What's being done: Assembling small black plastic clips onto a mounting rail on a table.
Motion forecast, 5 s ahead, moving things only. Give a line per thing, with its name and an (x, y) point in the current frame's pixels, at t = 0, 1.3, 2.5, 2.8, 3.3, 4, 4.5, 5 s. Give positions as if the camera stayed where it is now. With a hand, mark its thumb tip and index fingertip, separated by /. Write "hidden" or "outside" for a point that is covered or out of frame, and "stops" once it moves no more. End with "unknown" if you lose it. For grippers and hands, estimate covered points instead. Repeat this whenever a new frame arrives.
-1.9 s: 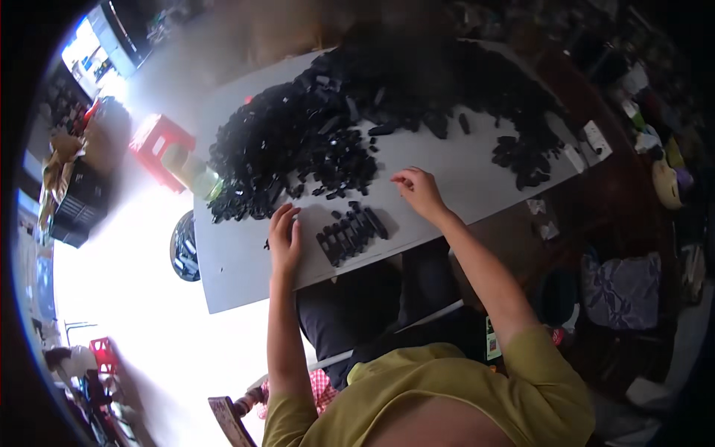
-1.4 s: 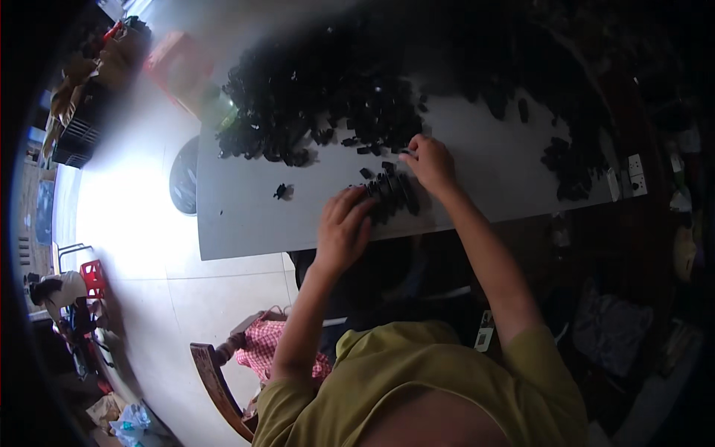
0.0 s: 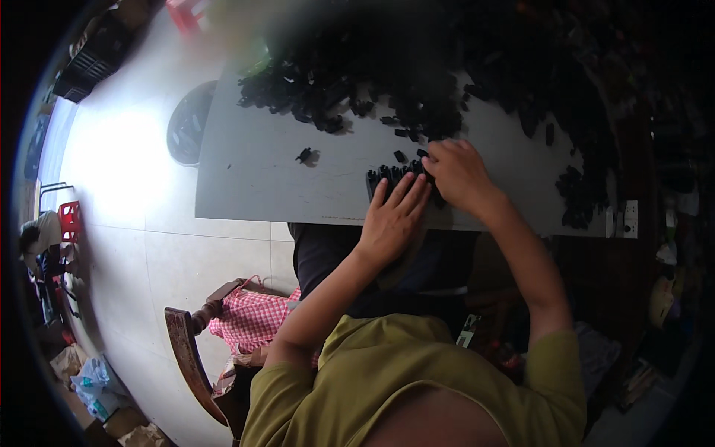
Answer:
left hand: (414, 217)/(428, 185) (410, 225)/(419, 193) (411, 223)/(420, 192) (411, 224)/(420, 193) (408, 222)/(421, 198) (406, 225)/(414, 201) stops
right hand: (430, 166)/(429, 163) (426, 142)/(432, 142) (424, 169)/(418, 162) (421, 171)/(415, 166) (436, 195)/(416, 171) (421, 177)/(418, 168) (418, 184)/(417, 174) (423, 192)/(416, 177)

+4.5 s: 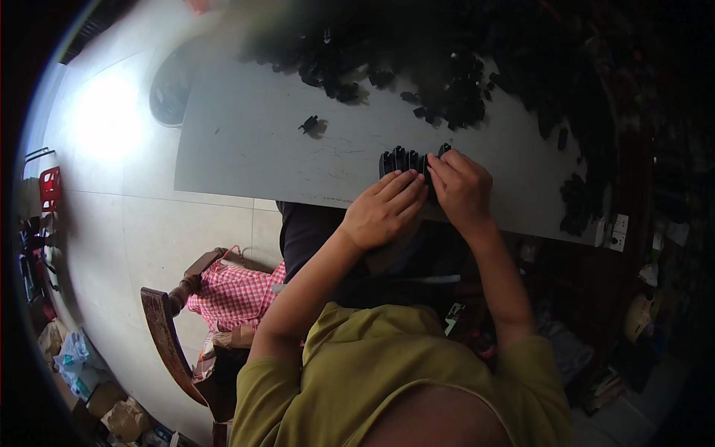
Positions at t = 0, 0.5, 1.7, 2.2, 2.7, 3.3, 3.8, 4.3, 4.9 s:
left hand: (413, 209)/(424, 188) (414, 208)/(427, 186) (400, 199)/(411, 177) (399, 200)/(409, 179) (401, 199)/(409, 179) (396, 201)/(406, 180) stops
right hand: (431, 168)/(432, 158) (435, 178)/(429, 160) (437, 148)/(432, 143) (425, 157)/(425, 147) (425, 168)/(422, 156) (453, 119)/(463, 123) (458, 125)/(467, 121) (434, 148)/(437, 141) (416, 155)/(420, 149)

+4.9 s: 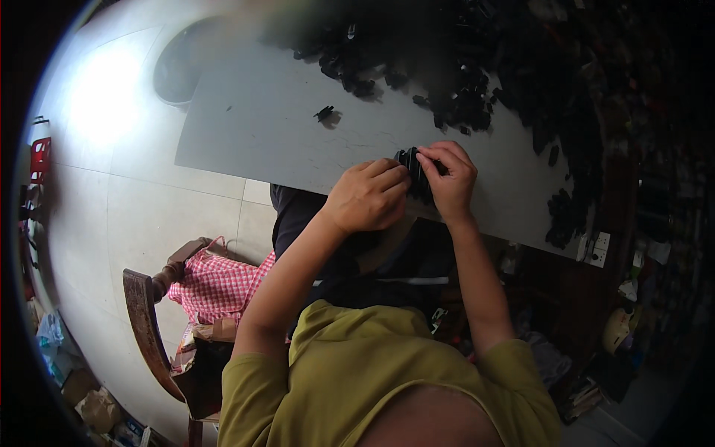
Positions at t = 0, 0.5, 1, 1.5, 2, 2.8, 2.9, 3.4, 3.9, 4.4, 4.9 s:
long white rod: (382, 279) (382, 279) (382, 279) (382, 279) (382, 279) (382, 279) (382, 279) (382, 279) (365, 280) (505, 270) (494, 238)
left hand: (400, 196)/(407, 182) (400, 199)/(410, 182) (400, 200)/(407, 184) (402, 198)/(409, 182) (399, 200)/(407, 183) (398, 197)/(400, 187) (398, 198)/(399, 188) (394, 196)/(397, 186) (384, 167)/(403, 151) (443, 199)/(462, 161) (430, 210)/(448, 181)
right hand: (419, 156)/(425, 150) (422, 159)/(425, 149) (427, 159)/(426, 149) (473, 136)/(472, 129) (458, 136)/(456, 132) (409, 161)/(413, 165) (410, 165)/(412, 165) (429, 216)/(421, 205) (377, 281)/(387, 280) (486, 296)/(467, 286) (472, 260)/(492, 230)

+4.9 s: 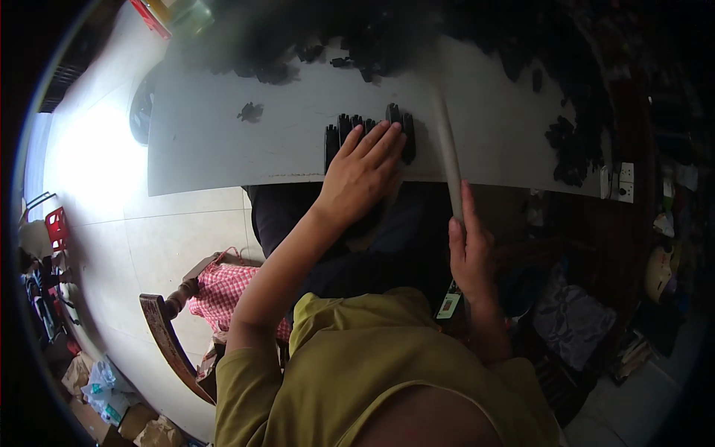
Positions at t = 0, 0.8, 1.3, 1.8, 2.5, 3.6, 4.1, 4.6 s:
long white rod: (454, 184) (469, 166) (455, 193) (444, 193) (441, 199) (448, 172) (457, 213) (485, 150)
long black plastic clip: (393, 116) (393, 116) (393, 116) (380, 136) (387, 155) (418, 202) (391, 178) (386, 137)
long black plastic clip: (408, 137) (409, 133) (392, 139) hidden hidden hidden hidden hidden
left hand: (394, 171)/(402, 135) (397, 180)/(415, 150) (384, 176)/(384, 163) (374, 161)/(369, 136) (370, 170)/(366, 153) (390, 220)/(393, 217) (374, 196)/(369, 183) (378, 151)/(364, 134)
right hand: (452, 218)/(465, 177) (467, 209)/(480, 168) (457, 215)/(460, 177) (446, 217)/(449, 179) (444, 217)/(446, 180) (427, 211)/(428, 183) (441, 228)/(447, 195) (476, 134)/(485, 106)

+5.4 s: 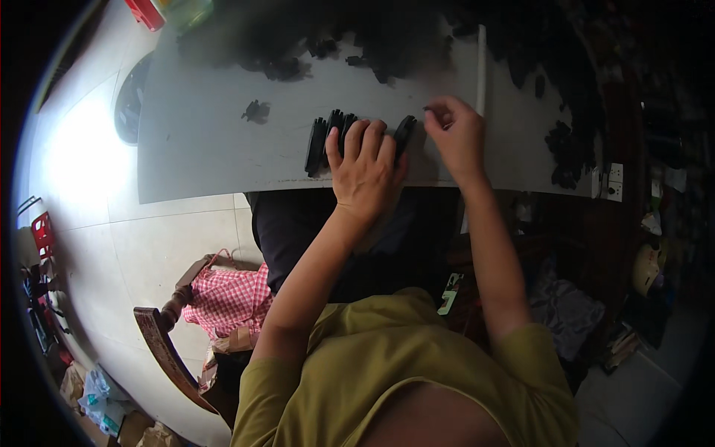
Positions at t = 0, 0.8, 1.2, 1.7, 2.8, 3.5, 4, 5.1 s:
long white rod: (479, 112) (479, 112) (479, 112) (489, 170) (466, 204) (434, 205) (440, 212) (424, 202)
long black plastic clip: (349, 122) (349, 122) (349, 122) (349, 122) (349, 122) (349, 122) (349, 122) (377, 158)
long black plastic clip: (402, 136) (406, 127) hidden hidden (414, 178) hidden hidden hidden
left hand: (399, 154)/(387, 140) (395, 148)/(394, 138) (400, 148)/(389, 127) (403, 148)/(394, 122) (395, 184)/(389, 163) (379, 166)/(373, 156) (369, 164)/(355, 145) (361, 169)/(355, 155)
right hand: (426, 113)/(427, 103) (412, 133)/(417, 132) (457, 114)/(463, 101) (496, 126)/(495, 120) (459, 208)/(469, 171) (429, 233)/(436, 196) (439, 228)/(447, 192) (420, 225)/(425, 189)

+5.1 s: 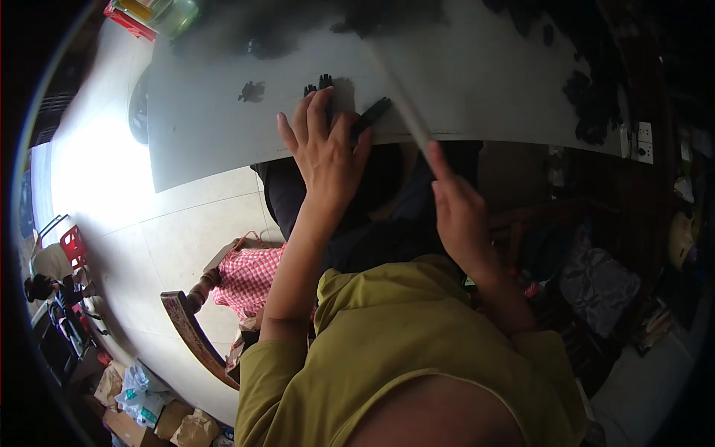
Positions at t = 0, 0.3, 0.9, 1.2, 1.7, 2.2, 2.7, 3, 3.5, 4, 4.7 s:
long white rod: (431, 159) (440, 168) (422, 164) (439, 158) (416, 162) (389, 216) (356, 224) stops
long black plastic clip: (309, 95) (309, 95) (309, 95) (309, 95) (343, 120) hidden hidden hidden hidden hidden hidden
long black plastic clip: (325, 89) (325, 89) (354, 122) hidden hidden hidden hidden hidden hidden hidden hidden
bunch of long black plastic clips: hidden hidden hidden hidden hidden hidden hidden hidden outside (490, 11) (493, 63)
left hand: (362, 133)/(353, 118) (364, 137)/(350, 122) (356, 129)/(348, 117) (334, 125)/(312, 103) (343, 130)/(334, 116) (232, 124)/(246, 120) (288, 88)/(281, 76) (319, 64)/(314, 50) (360, 106)/(356, 61) (364, 104)/(358, 45) (400, 45)/outside
right hand: (431, 185)/(429, 144) (439, 182)/(443, 143) (424, 182)/(417, 142) (438, 175)/(438, 135) (417, 178)/(410, 138) (386, 229)/(365, 207) (377, 203)/(372, 197) (407, 89)/(403, 64) (465, 4)/outside (477, 21)/(491, 2) (481, 83)/(494, 55)

